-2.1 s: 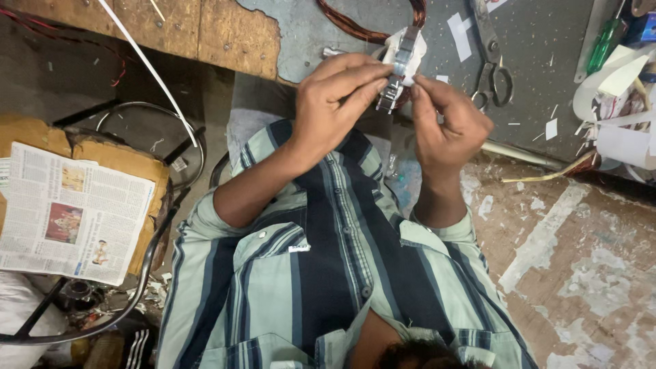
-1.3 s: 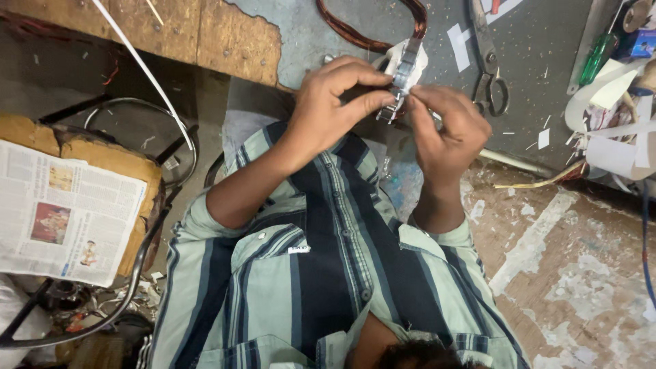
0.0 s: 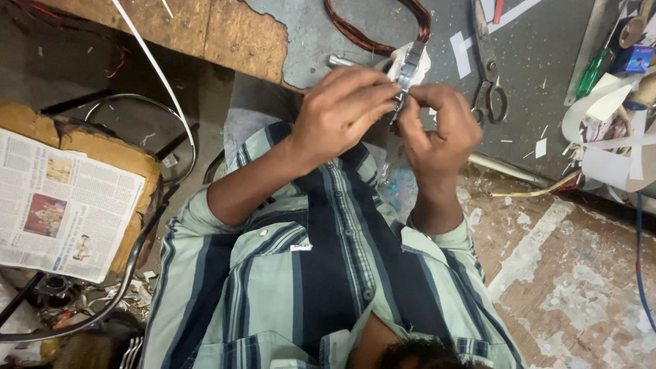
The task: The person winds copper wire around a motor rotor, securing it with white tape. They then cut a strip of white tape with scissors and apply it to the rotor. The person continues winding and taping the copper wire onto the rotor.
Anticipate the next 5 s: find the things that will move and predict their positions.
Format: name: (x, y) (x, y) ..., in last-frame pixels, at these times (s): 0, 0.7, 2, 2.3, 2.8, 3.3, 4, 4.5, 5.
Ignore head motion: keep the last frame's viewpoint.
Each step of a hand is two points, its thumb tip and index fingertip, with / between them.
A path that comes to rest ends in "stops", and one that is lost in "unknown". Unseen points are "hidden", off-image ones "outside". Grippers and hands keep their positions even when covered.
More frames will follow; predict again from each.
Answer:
left hand: (391, 108)/(395, 83) (389, 98)/(401, 78) (389, 98)/(394, 86) (385, 98)/(391, 86) (384, 113)/(399, 96) (384, 108)/(401, 89) (386, 113)/(386, 82) (388, 109)/(391, 92) (398, 105)/(390, 69)
right hand: (412, 99)/(419, 92) (421, 99)/(425, 91) (415, 104)/(422, 100) (418, 104)/(423, 98) (416, 110)/(419, 102) (423, 109)/(428, 98) (413, 117)/(438, 94) (413, 114)/(424, 104) (446, 108)/(461, 93)

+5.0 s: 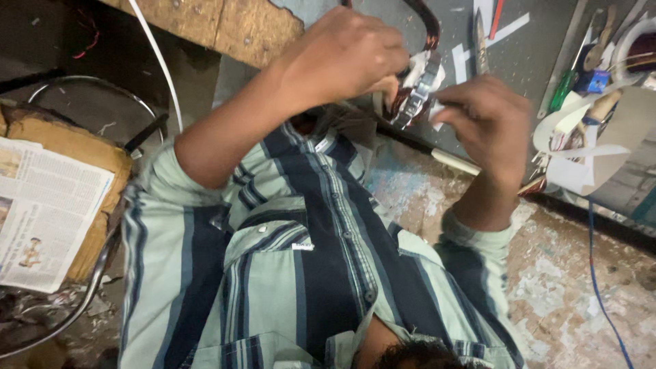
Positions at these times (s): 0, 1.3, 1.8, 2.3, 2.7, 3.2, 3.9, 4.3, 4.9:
motor rotor with white insulation: (418, 90) (416, 93) (423, 85) (422, 81) (424, 78) (415, 80) (414, 83) (413, 76) (417, 72)
left hand: (401, 104)/(396, 68) (392, 118)/(397, 103) (397, 132)/(381, 71) (391, 123)/(391, 58) (407, 67)/(418, 63) (407, 81)/(411, 67) (410, 63)/(436, 32) (408, 60)/(439, 21) outside
right hand: (445, 110)/(459, 97) (399, 141)/(449, 77) (398, 121)/(446, 52) (397, 120)/(422, 77) (445, 79)/(449, 76) (433, 89)/(442, 84) (433, 85)/(447, 69) (431, 80)/(442, 61) (412, 118)/(451, 47)

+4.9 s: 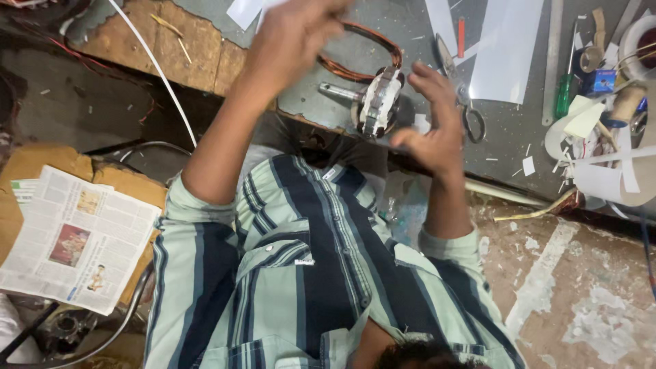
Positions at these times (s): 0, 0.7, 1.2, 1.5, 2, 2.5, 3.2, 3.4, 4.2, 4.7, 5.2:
motor rotor with white insulation: (379, 103) (388, 105) (393, 105) (391, 102) (396, 104) (394, 98) (392, 108) stops
copper wire coil: (359, 52) (375, 37) (370, 42) (370, 31) (374, 37) (377, 16) (371, 34) (376, 19) (381, 10) (387, 18) (388, 33)
copper wire coil: (359, 54) (375, 40) (371, 45) (371, 33) (375, 40) (379, 19) (373, 39) (377, 30) (368, 36) stops
left hand: (347, 42)/(356, 18) (366, 20)/(369, 13) (362, 10)/(363, 4) (370, 8)/(360, 0) (358, 35)/outside (347, 16)/outside (343, 37)/(344, 1) (341, 27)/(343, 8) (338, 1)/outside (362, 45)/outside (317, 51)/(330, 17)
right hand: (382, 143)/(406, 78) (360, 130)/(406, 80) (361, 128)/(408, 76) (360, 128)/(408, 78) (361, 129)/(409, 78) (365, 129)/(411, 70) (399, 6)/outside (417, 5)/outside (423, 22)/(417, 17) outside outside

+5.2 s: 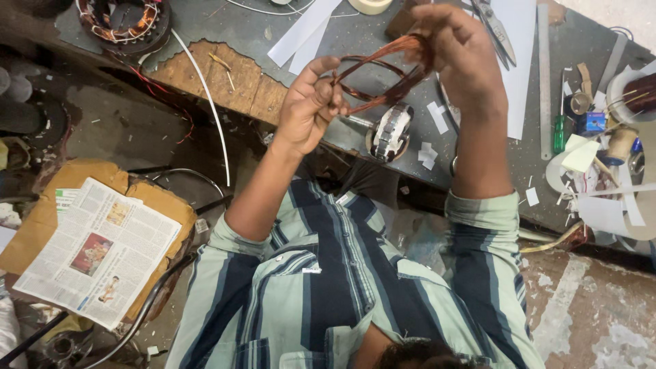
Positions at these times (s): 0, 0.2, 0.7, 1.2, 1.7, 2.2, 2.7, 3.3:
copper wire coil: (383, 74) (379, 78) (378, 90) (383, 99) (421, 124) (410, 132) (405, 127) (406, 139)
left hand: (327, 87)/(338, 63) (337, 95)/(343, 74) (330, 103)/(340, 80) (352, 138)/(355, 106) (369, 150)/(380, 146) (362, 148)/(367, 141) (363, 148)/(363, 140) (388, 133)/(415, 100)
right hand: (435, 39)/(418, 23) (393, 75)/(396, 30) (406, 45)/(395, 43) (416, 77)/(405, 72) (396, 164)/(400, 143) (398, 153)/(398, 151) (396, 159)/(401, 152) (405, 159)/(414, 157)

